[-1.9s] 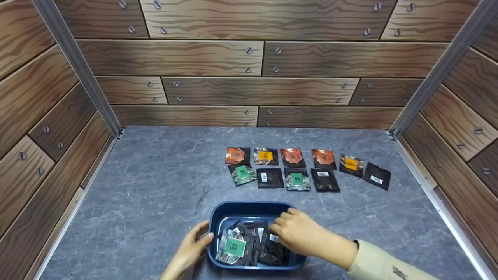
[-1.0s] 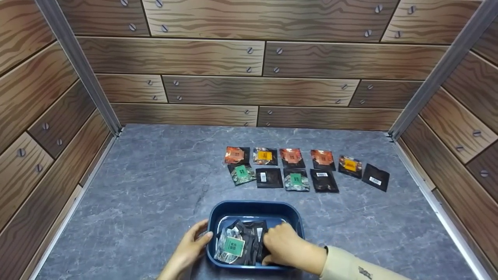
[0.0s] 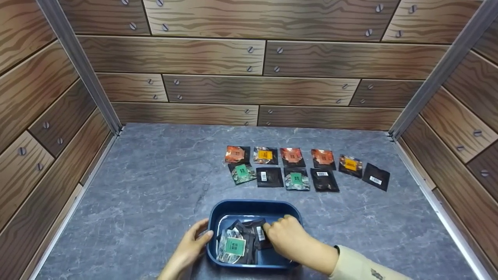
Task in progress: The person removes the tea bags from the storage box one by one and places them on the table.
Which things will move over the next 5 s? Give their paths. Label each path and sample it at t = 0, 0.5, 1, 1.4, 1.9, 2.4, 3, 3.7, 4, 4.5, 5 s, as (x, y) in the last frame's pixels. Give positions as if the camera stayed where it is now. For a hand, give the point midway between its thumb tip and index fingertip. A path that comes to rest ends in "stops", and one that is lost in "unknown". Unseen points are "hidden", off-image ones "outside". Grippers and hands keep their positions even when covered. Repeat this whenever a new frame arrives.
black tea bag with barcode: (265, 239) (263, 231) (285, 203) (301, 193) (329, 180) (341, 178) (343, 182) (339, 179) (342, 181) (346, 184) (346, 184)
right hand: (280, 234) (278, 229) (294, 212) (312, 200) (337, 187) (351, 182) (350, 186) (342, 187) (325, 188) (284, 211) (250, 239)

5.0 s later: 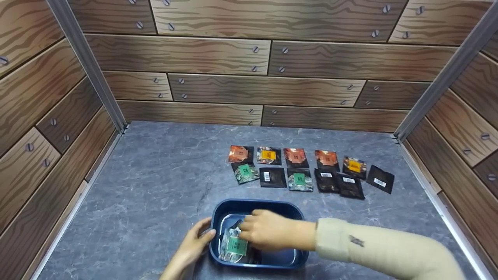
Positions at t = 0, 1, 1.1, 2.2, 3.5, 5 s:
green label tea bag: (234, 246) (228, 240) (228, 240) (286, 210) (372, 193) (379, 201)
right hand: (253, 239) (243, 252) (243, 249) (300, 209) (380, 193) (336, 200)

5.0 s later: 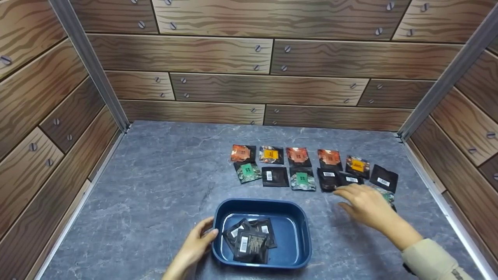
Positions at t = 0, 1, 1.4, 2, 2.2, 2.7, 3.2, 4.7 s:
black tea bag with barcode: (251, 247) (251, 247) (244, 249) (243, 248) (243, 245) (250, 242) (266, 219) (312, 207)
right hand: (339, 200) (274, 238) (256, 248) (256, 253) (259, 254) (261, 241) (285, 218) (319, 213)

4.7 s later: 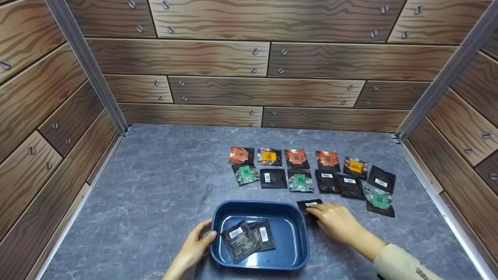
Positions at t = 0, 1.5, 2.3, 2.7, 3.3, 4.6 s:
black tea bag with barcode: (240, 241) (240, 241) (229, 237) (228, 236) (233, 244) (293, 204)
right hand: (317, 215) (270, 229) (243, 246) (243, 247) (243, 240) (308, 208)

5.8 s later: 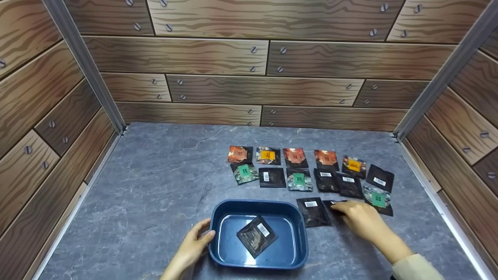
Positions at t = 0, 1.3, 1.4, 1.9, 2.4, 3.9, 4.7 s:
black tea bag with barcode: (257, 236) (257, 236) (257, 236) (257, 236) (250, 237) (253, 235) (304, 212)
right hand: (342, 211) (309, 216) (302, 218) (274, 235) (264, 239) (268, 232) (317, 217)

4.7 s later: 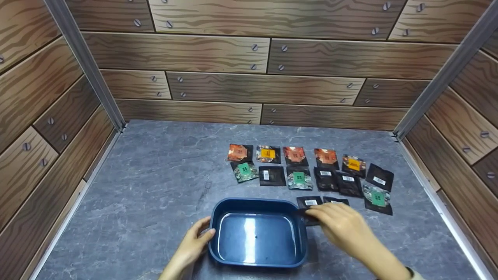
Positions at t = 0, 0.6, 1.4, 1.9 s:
black tea bag with barcode: (307, 212) (347, 206) (361, 211) (365, 219)
right hand: (317, 216) (358, 209) (373, 214) (370, 224)

